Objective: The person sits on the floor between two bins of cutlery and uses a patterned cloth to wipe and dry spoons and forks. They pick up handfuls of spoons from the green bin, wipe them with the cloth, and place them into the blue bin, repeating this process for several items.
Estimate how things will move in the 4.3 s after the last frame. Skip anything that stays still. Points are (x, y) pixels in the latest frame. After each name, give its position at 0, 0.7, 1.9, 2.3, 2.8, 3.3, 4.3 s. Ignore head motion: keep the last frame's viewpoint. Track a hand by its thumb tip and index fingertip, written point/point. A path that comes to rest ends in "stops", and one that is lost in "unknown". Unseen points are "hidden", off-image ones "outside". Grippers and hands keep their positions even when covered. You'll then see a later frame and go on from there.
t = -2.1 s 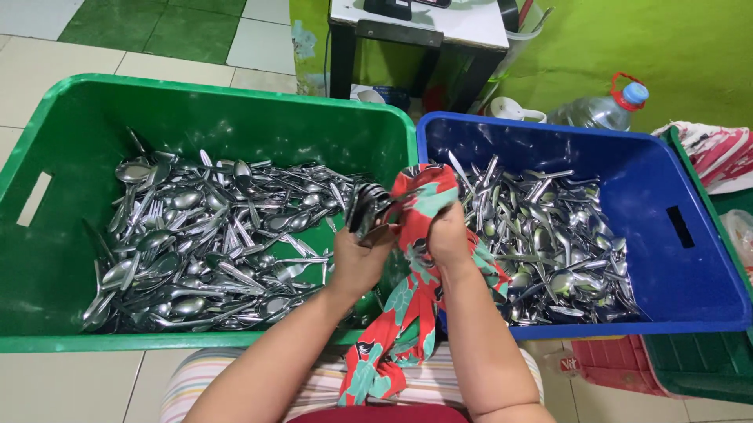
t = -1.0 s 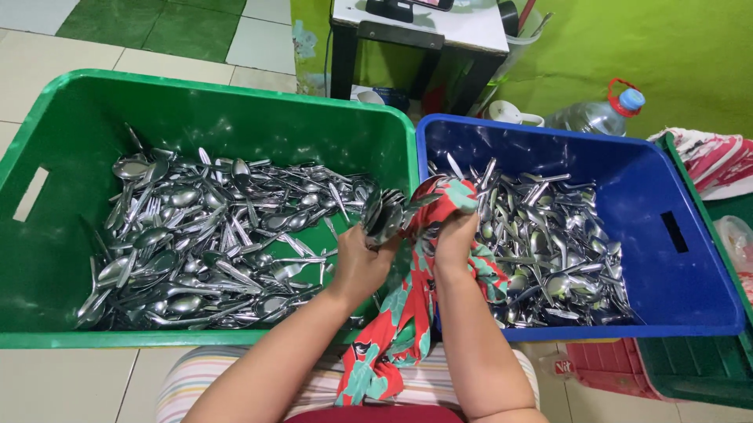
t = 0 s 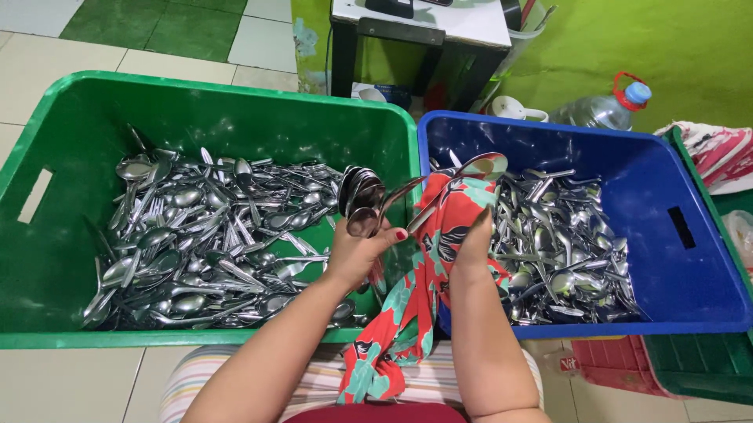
bunch of steel spoons: (361, 211) (361, 216) (364, 209) (395, 228) (389, 222) (393, 225) (373, 215)
steel spoon: (456, 184) (438, 179) hidden hidden hidden hidden hidden
steel spoon: hidden hidden (405, 192) (413, 198) (423, 206) (433, 214) (454, 188)
left hand: (406, 231)/(390, 228) (405, 227)/(387, 231) (392, 222)/(392, 229) (410, 248)/(408, 246) (404, 246)/(400, 255) (401, 248)/(400, 252) (408, 221)/(391, 236)
right hand: (454, 185)/(432, 174) (437, 199)/(412, 194) (405, 219)/(421, 197) (429, 193)/(435, 198) (441, 190)/(442, 188) (477, 187)/(477, 187) (447, 192)/(421, 192)

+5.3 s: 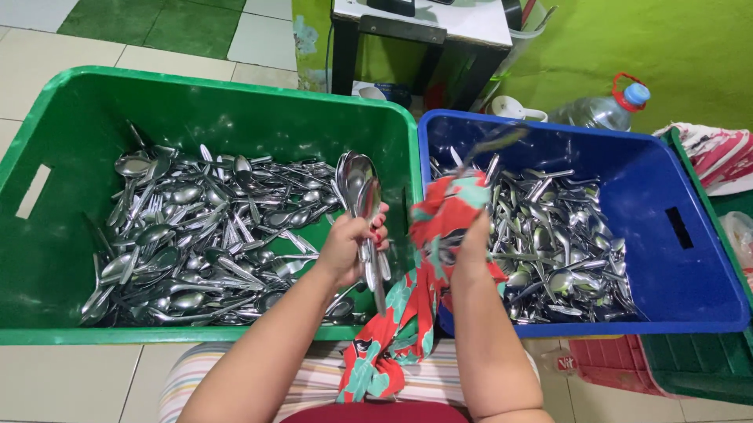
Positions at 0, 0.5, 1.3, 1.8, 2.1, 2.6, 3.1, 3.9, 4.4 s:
red and teal patterned cloth: (425, 276) (409, 276) (418, 277) (428, 273) (420, 277) (410, 283) (427, 276) (419, 282) (425, 268)
bunch of steel spoons: (361, 206) (368, 201) (379, 212) (402, 219) (379, 209) (370, 204) (372, 206) (364, 204) (370, 203)
steel spoon: hidden hidden hidden (434, 223) (426, 202) (428, 175) (463, 178) (492, 142) hidden
left hand: (375, 235)/(386, 208) (393, 225)/(392, 220) (405, 239)/(403, 235) (403, 248)/(407, 247) (398, 234)/(397, 233) (388, 225)/(388, 226) (394, 219)/(390, 223) (380, 215)/(383, 210) (382, 213)/(390, 215)
right hand: (471, 187)/(430, 188) (400, 217)/(405, 200) (421, 192)/(434, 194) (485, 195)/(495, 189) (489, 199)/(480, 185) (399, 208)/(395, 212) (465, 183)/(434, 180) (415, 212)/(425, 191) (403, 224)/(412, 206)

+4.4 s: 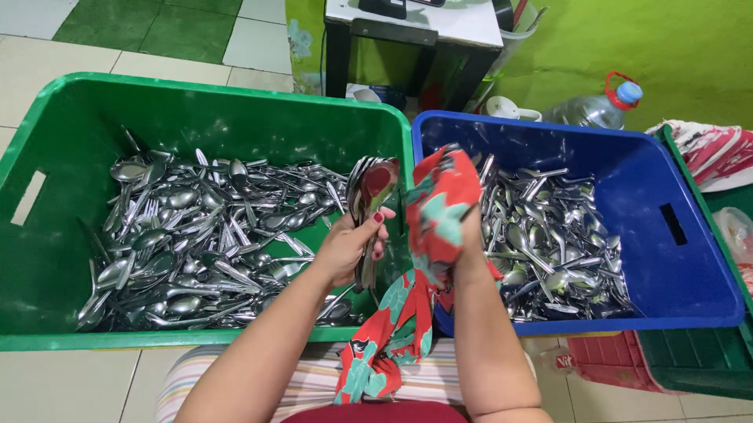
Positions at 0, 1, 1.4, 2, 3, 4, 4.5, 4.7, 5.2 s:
red and teal patterned cloth: (424, 268) (408, 277) (420, 274) (408, 281) (404, 285) (409, 285) (431, 265) (431, 267) (428, 270)
bunch of steel spoons: (368, 204) (368, 210) (382, 214) (368, 210) (367, 213) (373, 211) (372, 206) (376, 209) (390, 225)
steel spoon: hidden hidden hidden (415, 186) (433, 191) (449, 179) hidden hidden hidden
left hand: (380, 214)/(388, 216) (391, 228)/(389, 234) (402, 237)/(398, 242) (387, 221)/(388, 232) (386, 223)/(383, 232) (384, 229)/(392, 220) (372, 224)/(391, 217) (375, 226)/(392, 223) (396, 258)/(393, 250)
right hand: (401, 224)/(409, 207) (401, 208)/(410, 201) (437, 189)/(441, 181) (414, 202)/(404, 201) (401, 216)/(404, 212) (408, 205)/(405, 215) (444, 188)/(445, 193) (430, 204)/(434, 205) (495, 183)/(462, 177)

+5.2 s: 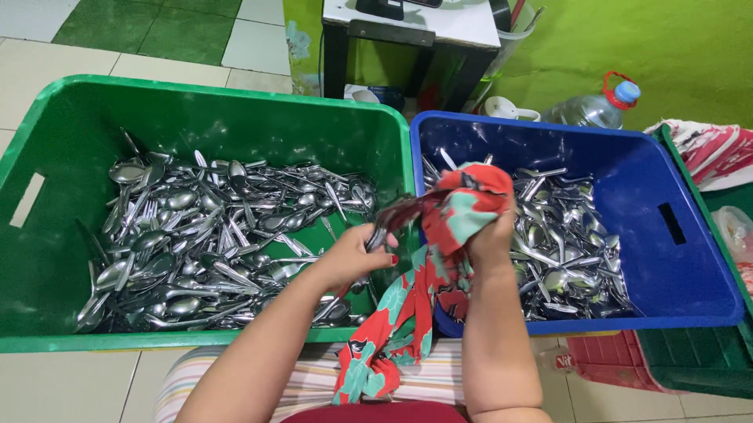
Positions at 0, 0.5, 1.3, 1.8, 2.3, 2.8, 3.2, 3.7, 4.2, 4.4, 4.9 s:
red and teal patterned cloth: (426, 270) (417, 279) (411, 283) (403, 289) (404, 292) (404, 299) (405, 287) (420, 283) (418, 279) (420, 279) (412, 285)
bunch of steel spoons: (388, 226) (378, 221) (384, 224) (383, 220) (390, 223) (383, 216) (386, 227) (373, 216) (390, 226) (386, 223) (385, 214)
steel spoon: hidden hidden (420, 185) (415, 189) (415, 193) (415, 196) (413, 201) (410, 206) (414, 226) (414, 215) (424, 181)
left hand: (394, 259)/(391, 250) (395, 245)/(390, 242) (402, 241)/(398, 241) (387, 234)/(381, 242) (390, 238)/(383, 240) (388, 231)/(379, 237) (394, 240)/(385, 245) (387, 233)/(378, 243) (405, 242)/(396, 249) (401, 237)/(397, 243) (398, 220)/(394, 233)
right hand: (492, 183)/(459, 177) (423, 198)/(424, 191) (435, 185)/(413, 199) (404, 206)/(409, 203) (401, 196)/(396, 200) (407, 207)/(409, 211) (428, 193)/(424, 184) (468, 186)/(444, 195) (472, 175)/(450, 186) (448, 184)/(440, 192) (416, 203)/(419, 217)

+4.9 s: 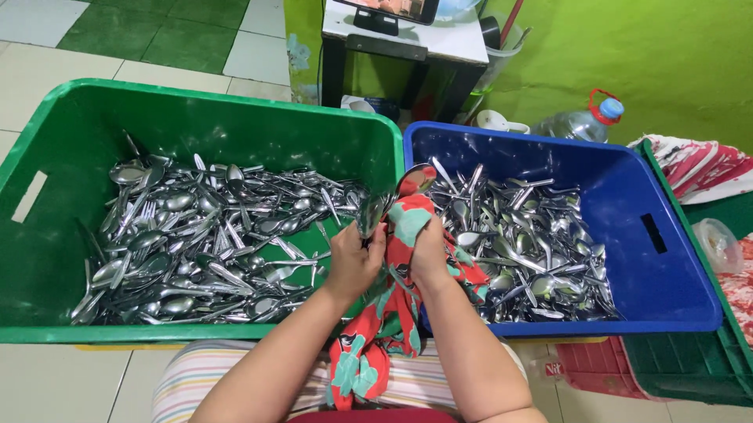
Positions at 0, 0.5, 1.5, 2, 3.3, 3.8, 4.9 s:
red and teal patterned cloth: (397, 288) (407, 277) (414, 275) (400, 285) (403, 271) (396, 275) (398, 277)
bunch of steel spoons: (372, 219) (362, 213) (350, 209) (370, 269) (357, 206) stops
steel spoon: (409, 188) (442, 188) (465, 162) (427, 170) stops
steel spoon: hidden hidden hidden hidden (387, 226) hidden (401, 194)
left hand: (385, 225)/(381, 237) (396, 236)/(384, 232) (357, 217)/(368, 220) (386, 239)/(392, 256) (382, 236)/(378, 243) (375, 235)/(375, 243) (373, 237)/(373, 245)
right hand: (403, 209)/(405, 222) (429, 198)/(413, 199) (419, 208)/(407, 203) (429, 202)/(416, 203) (430, 177)/(416, 194) (410, 183)/(402, 176) (389, 199)/(398, 213)

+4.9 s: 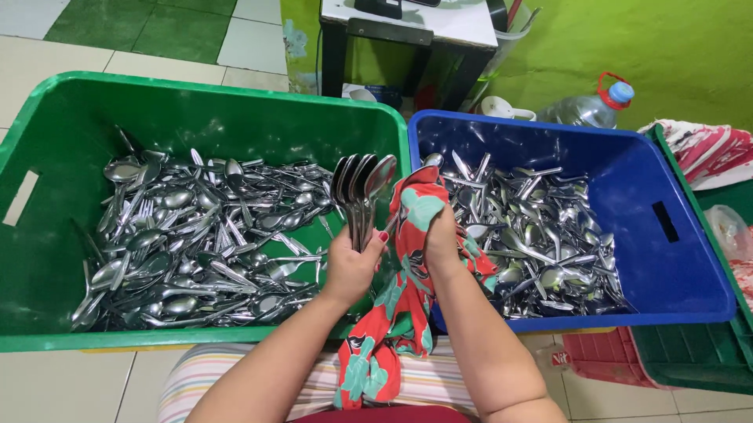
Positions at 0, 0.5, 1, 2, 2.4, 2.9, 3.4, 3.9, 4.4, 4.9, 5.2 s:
red and teal patterned cloth: (409, 276) (401, 283) (414, 277) (397, 286) (409, 278) (422, 267) (412, 274) (419, 273) (404, 280) (410, 279) (423, 275)
bunch of steel spoons: (359, 202) (351, 198) (356, 199) (334, 192) (344, 190) (351, 194) (366, 200) (369, 200) (354, 200) stops
steel spoon: (409, 188) (414, 177) (426, 176) (438, 156) (446, 116) hidden hidden hidden hidden hidden hidden
steel spoon: hidden hidden hidden hidden hidden (398, 191) (395, 227) (413, 209) (407, 188) (425, 179) (448, 176)
left hand: (381, 233)/(381, 241) (378, 229)/(375, 234) (384, 235)/(378, 239) (374, 222)/(363, 231) (355, 217)/(369, 222) (378, 225)/(380, 231) (391, 234)/(389, 242) (393, 235)/(394, 246) (386, 232)/(387, 245) (380, 233)/(380, 237) (389, 240)/(380, 238)
right hand: (398, 194)/(407, 209) (396, 201)/(396, 201) (434, 186)/(437, 208) (385, 205)/(393, 225) (411, 191)/(424, 168) (414, 191)/(427, 169) (426, 175)/(417, 189) (467, 180)/(449, 182) (394, 195)/(407, 221) (387, 201)/(393, 206) (398, 195)/(405, 203)

